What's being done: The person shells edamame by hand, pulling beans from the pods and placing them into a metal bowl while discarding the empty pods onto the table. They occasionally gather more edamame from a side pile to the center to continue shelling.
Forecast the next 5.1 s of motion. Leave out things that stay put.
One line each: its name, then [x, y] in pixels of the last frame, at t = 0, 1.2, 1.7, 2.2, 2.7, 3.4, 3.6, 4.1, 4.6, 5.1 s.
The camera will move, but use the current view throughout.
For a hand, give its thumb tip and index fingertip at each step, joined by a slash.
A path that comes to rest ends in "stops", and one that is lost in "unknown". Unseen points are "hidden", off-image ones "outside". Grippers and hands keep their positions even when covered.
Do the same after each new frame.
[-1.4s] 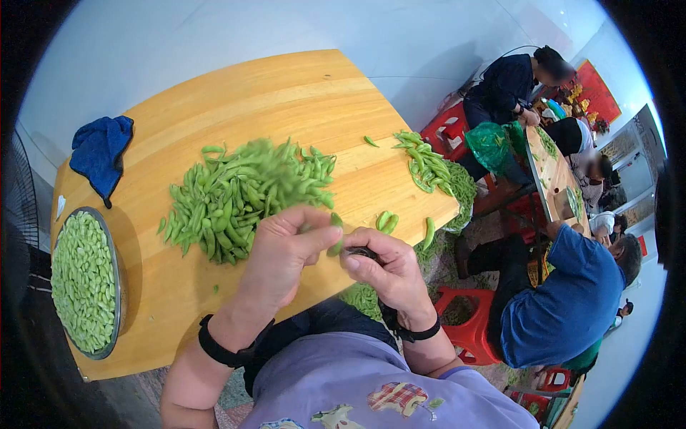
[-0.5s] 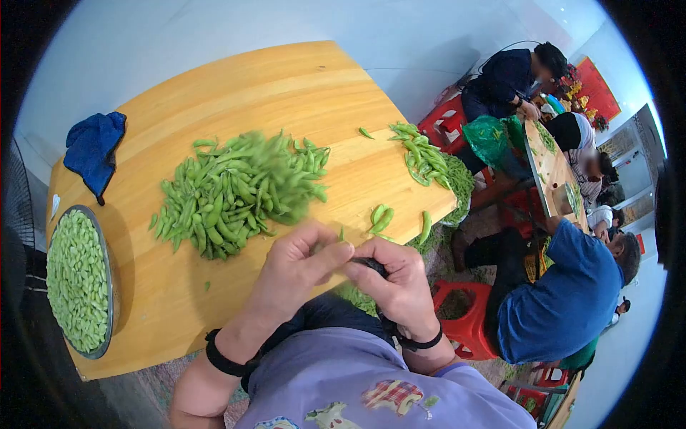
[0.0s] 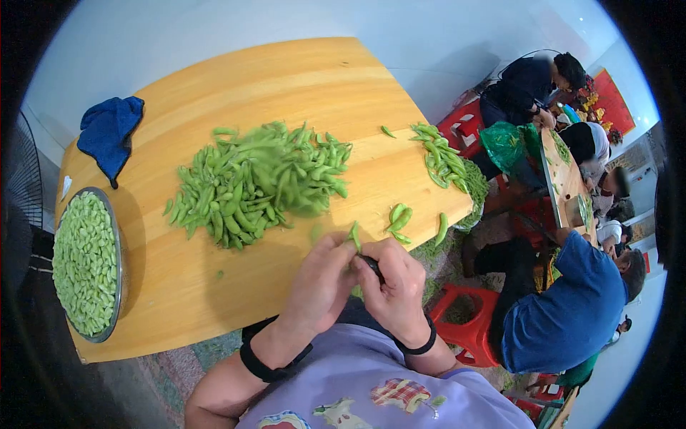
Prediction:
small black shelling tool: [371, 266] [372, 237] [375, 244] [382, 263] [384, 273] [370, 272] [364, 272] [394, 269] [428, 270] [403, 270]
green edamame pod: hidden [336, 227] [346, 232] [355, 268] [353, 252] [343, 251] [342, 241] [374, 247] [390, 250] [390, 250]
left hand: [350, 245]/[356, 239] [334, 207]/[337, 214] [345, 224]/[338, 224] [354, 243]/[352, 256] [360, 264]/[348, 271] [334, 253]/[339, 255] [342, 253]/[343, 256] [343, 265]/[352, 264] [289, 194]/[286, 186] [330, 172]/[314, 165]
right hand: [361, 261]/[365, 250] [357, 248]/[345, 234] [356, 252]/[349, 247] [375, 280]/[360, 277] [366, 280]/[366, 274] [351, 275]/[354, 265] [348, 275]/[349, 267] [377, 271]/[379, 264] [406, 278]/[416, 253] [389, 279]/[390, 264]

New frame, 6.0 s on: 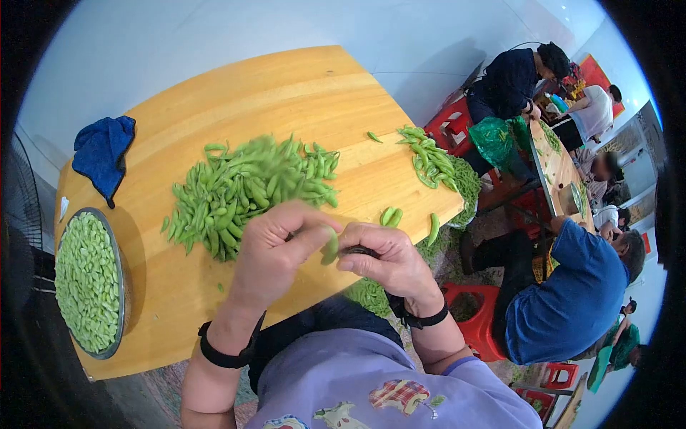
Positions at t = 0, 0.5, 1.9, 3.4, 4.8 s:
small black shelling tool: [359, 252] [368, 273] [350, 266] [358, 253] [362, 269]
green edamame pod: [330, 247] [343, 285] [318, 246] [333, 259] [337, 265]
left hand: [323, 233]/[334, 228] [335, 262]/[342, 266] [316, 250]/[319, 242] [337, 288]/[333, 286] [332, 285]/[334, 290]
right hand: [339, 268]/[334, 254] [352, 288]/[348, 280] [332, 264]/[339, 252] [342, 274]/[336, 265] [347, 281]/[339, 270]

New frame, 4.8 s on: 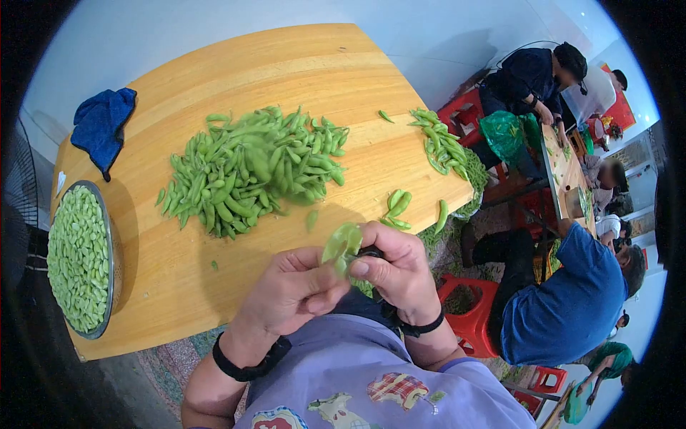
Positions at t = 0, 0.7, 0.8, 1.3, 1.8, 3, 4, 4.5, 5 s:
small black shelling tool: [370, 253] [370, 275] [365, 274] [370, 260] [441, 251] [336, 254] [348, 273] [351, 277] [354, 271]
green edamame pod: [342, 247] [349, 260] [344, 259] [347, 242] hidden hidden hidden hidden hidden
green edamame pod: hidden hidden hidden hidden hidden [289, 252] [317, 269] [324, 294] [321, 253]
left hand: [335, 269]/[337, 275] [345, 273]/[346, 286] [341, 271]/[340, 275] [259, 259]/[259, 247] [56, 262]/[54, 243] [264, 257]/[266, 250] [308, 257]/[308, 255] [316, 272]/[315, 269] [319, 261]/[322, 261]
right hand: [353, 266]/[344, 252] [356, 280]/[366, 273] [351, 277]/[366, 274] [351, 262]/[356, 258] [434, 252]/[430, 231] [324, 268]/[312, 239] [332, 287]/[328, 274] [340, 298]/[326, 291] [335, 280]/[338, 271]

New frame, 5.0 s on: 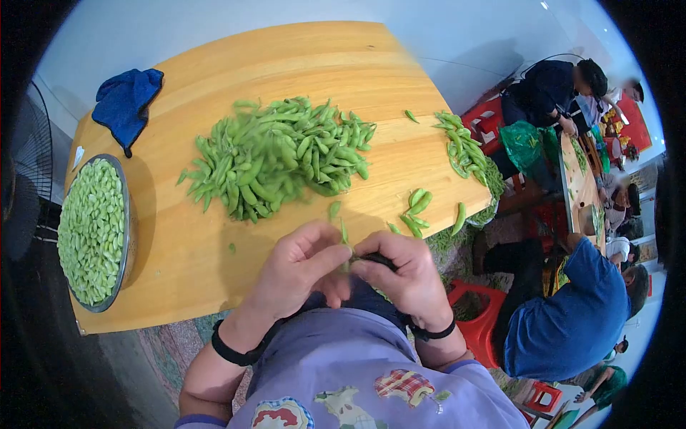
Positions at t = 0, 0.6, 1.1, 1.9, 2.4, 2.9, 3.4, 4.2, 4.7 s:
small black shelling tool: [375, 261] [390, 264] [426, 260] [314, 258] [326, 263] [332, 264] [335, 265] [345, 267] [349, 264]
green edamame pod: [345, 240] [369, 244] hidden hidden hidden hidden hidden hidden hidden
green edamame pod: hidden hidden hidden [282, 245] [289, 255] [298, 261] [306, 270] [316, 274] [321, 276]
left hand: [342, 248]/[344, 249] [333, 269]/[342, 256] [182, 193]/[177, 188] [265, 240]/[273, 239] [273, 239]/[276, 233] [288, 250]/[283, 243] [306, 257]/[302, 251] [318, 253]/[311, 251] [317, 268]/[317, 259]
right hand: [357, 268]/[360, 260] [373, 268]/[377, 260] [410, 268]/[410, 227] [301, 271]/[297, 248] [308, 279]/[305, 263] [314, 280]/[311, 264] [318, 283]/[317, 267] [325, 274]/[325, 262] [331, 282]/[328, 273]

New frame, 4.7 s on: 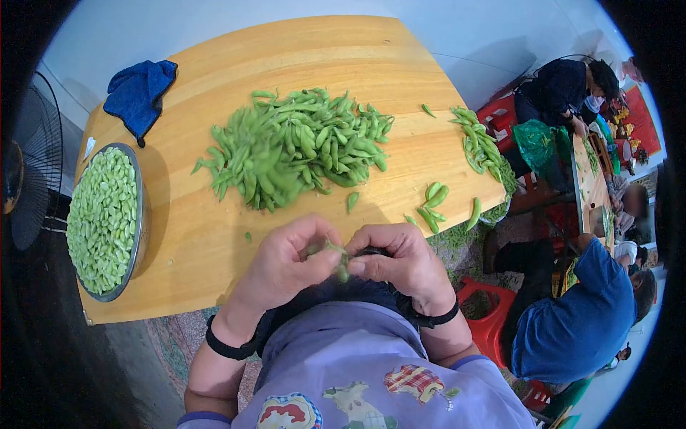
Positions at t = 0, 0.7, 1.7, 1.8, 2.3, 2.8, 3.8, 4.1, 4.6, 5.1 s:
small black shelling tool: [370, 253] [379, 256] [420, 271] [444, 263] [413, 247] [396, 224] [404, 241] [397, 242] [407, 263] [411, 260]
green edamame pod: [341, 265] [349, 245] [394, 256] [410, 254] hidden hidden hidden hidden hidden hidden
green edamame pod: hidden hidden hidden hidden hidden [357, 218] [378, 229] [375, 229] [383, 270] [382, 267]
left hand: [337, 256]/[337, 248] [353, 272]/[343, 260] [277, 234]/[289, 222] [219, 182]/[226, 169] [214, 157]/[214, 152] [344, 186]/[344, 184] [368, 204]/[371, 200] [371, 209]/[370, 205] [383, 240]/[383, 235] [382, 240]/[381, 241]
right hand: [351, 271]/[348, 262] [354, 261]/[359, 255] [400, 275]/[405, 262] [429, 269]/[427, 247] [395, 255]/[399, 234] [377, 235]/[370, 219] [383, 256]/[383, 238] [377, 253]/[379, 235] [389, 287]/[381, 281] [386, 276]/[387, 266]

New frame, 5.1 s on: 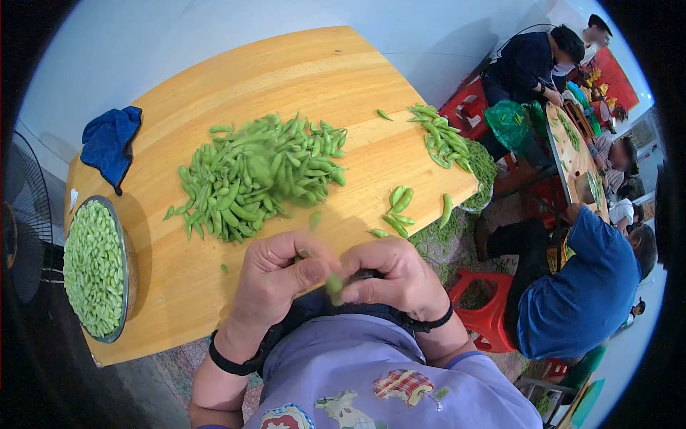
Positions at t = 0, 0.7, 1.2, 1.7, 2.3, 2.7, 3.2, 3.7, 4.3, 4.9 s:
small black shelling tool: [364, 276] [362, 256] [347, 260] [337, 246] [327, 243] [339, 238] [375, 231] [338, 232] [344, 229] [358, 236]
green edamame pod: [334, 286] [322, 243] [312, 243] [300, 230] [302, 216] [307, 222] [351, 210] hidden hidden hidden
left hand: [325, 262]/[329, 262] [338, 257]/[329, 257] [310, 249]/[315, 238] [290, 228]/[303, 228] [301, 226]/[311, 222] [304, 240]/[310, 231] [298, 259]/[303, 258] [225, 208]/[214, 210] [312, 234]/[305, 230] [321, 242]/[312, 236]
right hand: [340, 294]/[342, 284] [340, 268]/[341, 268] [323, 270]/[328, 264] [314, 249]/[321, 241] [314, 247]/[317, 232] [319, 247]/[320, 238] [355, 231]/[355, 220] [320, 241]/[314, 223] [330, 239]/[324, 225] [338, 247]/[338, 234]

